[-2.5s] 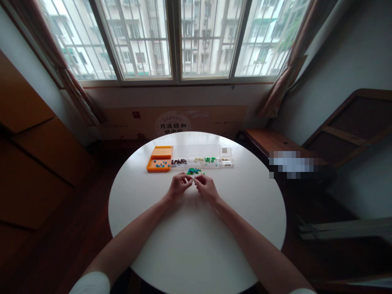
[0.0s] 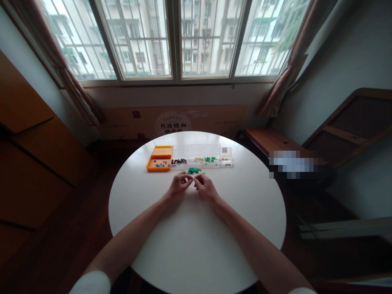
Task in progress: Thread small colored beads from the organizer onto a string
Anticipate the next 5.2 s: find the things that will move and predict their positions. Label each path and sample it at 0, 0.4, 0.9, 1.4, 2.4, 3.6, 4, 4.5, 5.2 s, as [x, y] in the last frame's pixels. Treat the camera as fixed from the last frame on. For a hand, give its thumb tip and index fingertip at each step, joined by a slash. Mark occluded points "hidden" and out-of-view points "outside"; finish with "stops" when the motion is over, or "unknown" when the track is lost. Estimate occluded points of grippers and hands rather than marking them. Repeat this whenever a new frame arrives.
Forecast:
thin clear beading string: [193, 178] [193, 178] [193, 178] [193, 178] [193, 177] [193, 177] [193, 177] [193, 178] [199, 172]
small colored bead: [194, 179] [194, 179] [195, 179] [194, 179] [194, 179] [194, 179] [194, 179] [195, 179] [207, 170]
right hand: [194, 180]/[195, 181] [194, 180]/[194, 181] [194, 180]/[195, 181] [194, 180]/[195, 181] [194, 180]/[193, 182] [194, 179]/[194, 181] [194, 179]/[194, 182] [194, 179]/[194, 182] [207, 169]/[206, 171]

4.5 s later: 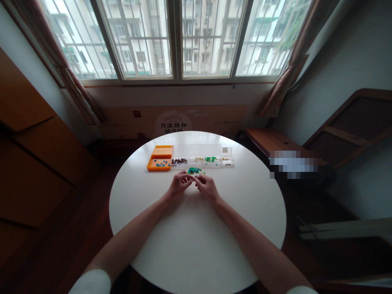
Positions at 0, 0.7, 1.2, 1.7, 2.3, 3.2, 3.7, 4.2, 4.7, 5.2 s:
thin clear beading string: [194, 177] [199, 172] [205, 168] [187, 182] [187, 182] [187, 182] [187, 181] [194, 179] stops
small colored bead: [195, 179] [207, 169] [218, 159] hidden hidden hidden hidden hidden hidden hidden
small colored bead: hidden hidden hidden hidden hidden hidden [209, 179] [204, 177] [197, 181] [197, 181]
left hand: [194, 180]/[195, 179] [192, 177]/[194, 177] [192, 178]/[194, 177] [187, 181]/[182, 184] [185, 185]/[181, 188] [186, 181]/[180, 185] [187, 181]/[180, 186] [194, 181]/[191, 183] [196, 183]/[196, 183] [196, 183]/[196, 183]
right hand: [195, 179]/[194, 182] [207, 169]/[207, 171] [217, 158]/[218, 161] [193, 180]/[191, 179] [180, 197]/[175, 193] [212, 174]/[209, 172] [211, 178]/[208, 176] [204, 176]/[203, 176] [197, 182]/[197, 180] [197, 183]/[196, 182]

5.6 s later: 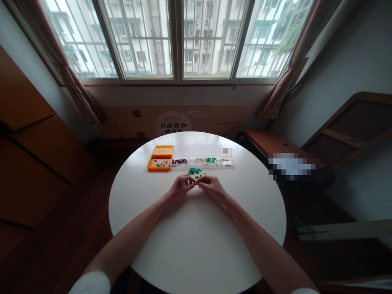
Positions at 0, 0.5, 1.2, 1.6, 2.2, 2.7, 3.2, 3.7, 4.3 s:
thin clear beading string: [195, 182] [195, 182] [195, 181] [195, 181] [195, 181] [205, 174] [211, 171] [196, 180] [196, 182]
small colored bead: [197, 182] [197, 183] [197, 182] [197, 182] [197, 182] [216, 167] [228, 162] hidden hidden
right hand: [197, 184]/[197, 183] [197, 182]/[197, 183] [197, 183]/[196, 183] [197, 183]/[196, 182] [197, 182]/[197, 182] [216, 166]/[218, 166] [226, 160]/[231, 161] [223, 165]/[223, 161] [210, 178]/[206, 176]

